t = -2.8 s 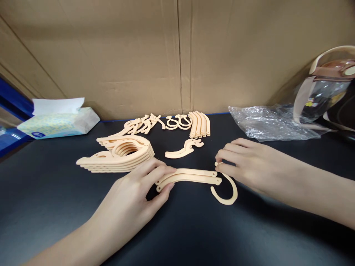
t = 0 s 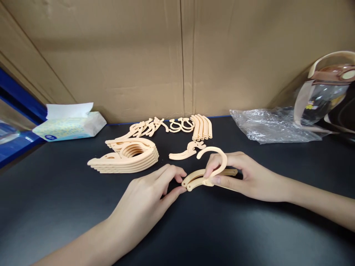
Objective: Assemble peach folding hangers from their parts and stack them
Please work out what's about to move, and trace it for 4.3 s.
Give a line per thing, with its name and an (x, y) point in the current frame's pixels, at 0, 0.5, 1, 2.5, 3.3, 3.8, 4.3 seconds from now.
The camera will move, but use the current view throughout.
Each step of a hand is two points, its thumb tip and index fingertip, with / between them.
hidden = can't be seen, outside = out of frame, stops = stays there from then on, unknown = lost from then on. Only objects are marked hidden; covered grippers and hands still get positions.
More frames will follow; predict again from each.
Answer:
peach hanger hook: (224, 157) (219, 154) (219, 154) (208, 151) (216, 148) (220, 154) (217, 165)
long peach hanger arm: (216, 183) (220, 184) (211, 189) (158, 230) (163, 201) (173, 199) (174, 206)
left hand: (179, 183)/(184, 179) (184, 193)/(197, 184) (170, 186)/(179, 192) (179, 193)/(185, 187) (176, 192)/(173, 201) (183, 197)/(181, 203) (183, 206)/(181, 215)
right hand: (208, 182)/(208, 183) (208, 176)/(208, 179) (208, 174)/(208, 177) (210, 169)/(202, 174) (207, 187)/(209, 176) (208, 206)/(212, 189) (208, 198)/(217, 193)

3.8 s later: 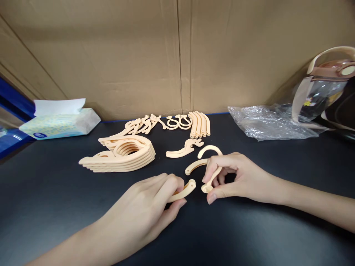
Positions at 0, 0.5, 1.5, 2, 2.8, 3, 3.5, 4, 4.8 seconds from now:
peach hanger hook: (217, 152) (214, 163) (217, 150) (217, 148) (216, 152) (216, 152) (216, 153) (216, 153) (211, 156)
long peach hanger arm: (169, 199) (170, 206) (174, 191) (174, 186) (172, 187) (172, 187) (174, 188) (171, 188) (175, 211)
left hand: (179, 196)/(178, 203) (179, 206)/(178, 215) (184, 194)/(184, 208) (185, 192)/(190, 200) (186, 192)/(192, 196) (186, 192)/(189, 198) (184, 192)/(194, 196) (189, 193)/(191, 195) (189, 205)/(199, 201)
right hand: (205, 205)/(209, 187) (205, 197)/(214, 192) (208, 176)/(207, 176) (210, 177)/(210, 176) (206, 177)/(206, 182) (205, 177)/(206, 184) (206, 182)/(208, 188) (203, 178)/(207, 185) (203, 185)/(197, 186)

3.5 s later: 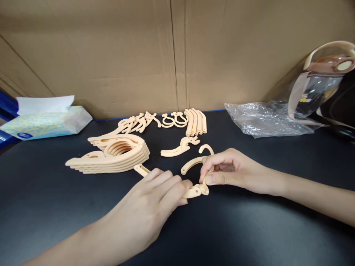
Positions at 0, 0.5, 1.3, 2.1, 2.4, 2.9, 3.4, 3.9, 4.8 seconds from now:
peach hanger hook: (211, 151) (211, 152) (206, 155) (179, 144) (178, 149) (176, 153) (177, 154) (179, 156) (180, 159)
long peach hanger arm: (168, 189) (164, 189) (169, 214) (154, 207) (148, 216) (147, 220) (145, 223) (143, 226) (144, 229)
long peach hanger arm: (204, 159) (204, 159) (204, 159) (206, 161) (207, 161) (211, 174) (212, 185) stops
left hand: (178, 193)/(188, 197) (182, 194)/(185, 196) (183, 207)/(194, 202) (179, 191)/(186, 166) (183, 174)/(185, 185) (182, 177)/(183, 187) (186, 181)/(189, 181) (184, 185)/(190, 181) (186, 187)/(189, 187)
right hand: (201, 183)/(203, 189) (198, 178)/(202, 185) (197, 186)/(192, 186) (200, 164)/(196, 165) (201, 162)/(198, 166) (206, 174)/(206, 178) (199, 192)/(199, 180) (198, 193)/(201, 180) (199, 193)/(207, 184)

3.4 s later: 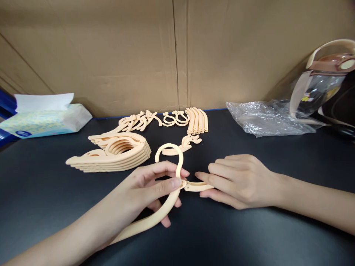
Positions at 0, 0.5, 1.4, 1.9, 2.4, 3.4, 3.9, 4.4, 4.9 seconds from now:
peach hanger hook: (180, 153) (182, 155) (182, 158) (183, 159) (184, 161) (191, 159) stops
long peach hanger arm: (148, 222) (146, 225) (147, 228) (152, 227) (158, 224) (164, 217) stops
long peach hanger arm: (215, 184) (214, 185) (215, 186) (216, 192) (216, 195) (216, 195) (216, 195) (216, 195) (217, 192)
left hand: (189, 179)/(192, 180) (187, 184)/(193, 180) (189, 186)/(192, 186) (195, 189)/(189, 192) (202, 191)/(188, 198) (190, 184)/(187, 221) stops
right hand: (202, 191)/(201, 178) (201, 192)/(203, 178) (202, 192)/(209, 183) (202, 203)/(211, 188) (204, 207)/(216, 193) (203, 202)/(221, 198) stops

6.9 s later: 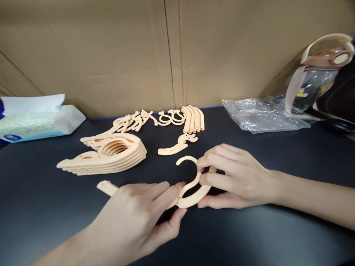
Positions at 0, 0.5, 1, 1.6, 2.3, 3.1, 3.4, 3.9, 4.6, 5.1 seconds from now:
peach hanger hook: (197, 164) (195, 165) (195, 165) (193, 163) (197, 156) (193, 161) (194, 161) (200, 157) (206, 158) (206, 158)
long peach hanger arm: (141, 203) (140, 204) (140, 204) (140, 204) (179, 213) (191, 195) (192, 194) (202, 182) (210, 176) (210, 176)
long peach hanger arm: (207, 185) (204, 185) (197, 180) (197, 177) (203, 161) (200, 158) (201, 158) stops
left hand: (176, 206)/(178, 209) (176, 205)/(179, 206) (176, 204)/(186, 193) (178, 205)/(185, 198) (186, 214)/(191, 194) (179, 195)/(186, 189) (177, 195)/(186, 191) (175, 187)/(182, 159) (174, 186)/(174, 160) (175, 184)/(174, 162)
right hand: (197, 204)/(206, 184) (198, 202)/(205, 184) (196, 199)/(201, 181) (199, 196)/(192, 180) (200, 174)/(207, 175) (210, 161)/(201, 162) (211, 161)/(205, 162) (212, 157)/(205, 159) (213, 151)/(206, 148) (212, 149)/(202, 143)

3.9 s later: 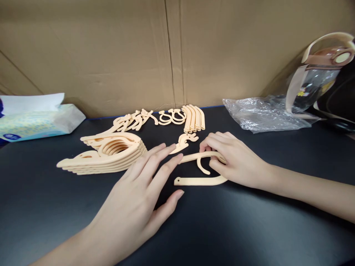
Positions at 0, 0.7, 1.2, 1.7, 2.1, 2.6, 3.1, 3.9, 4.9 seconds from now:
long peach hanger arm: (204, 181) (211, 175) stops
small notched peach hanger end piece: (179, 148) (179, 148) (180, 148) (185, 154) (186, 154) (187, 153) (188, 153) (187, 153) (172, 153)
left hand: (176, 186)/(183, 159) (175, 186)/(175, 159) (176, 183)/(174, 161) (174, 183)/(174, 161) (177, 186)/(175, 161) (177, 186)/(172, 161) (177, 186)/(173, 161) (177, 186)/(173, 161) (176, 188)/(181, 163)
right hand: (213, 157)/(206, 158) (214, 150)/(206, 147) (213, 148)/(203, 143) (203, 148)/(199, 147) (203, 148)/(202, 151) (203, 146)/(202, 146) (203, 146)/(206, 148) (203, 141)/(207, 150) (202, 142)/(203, 148)

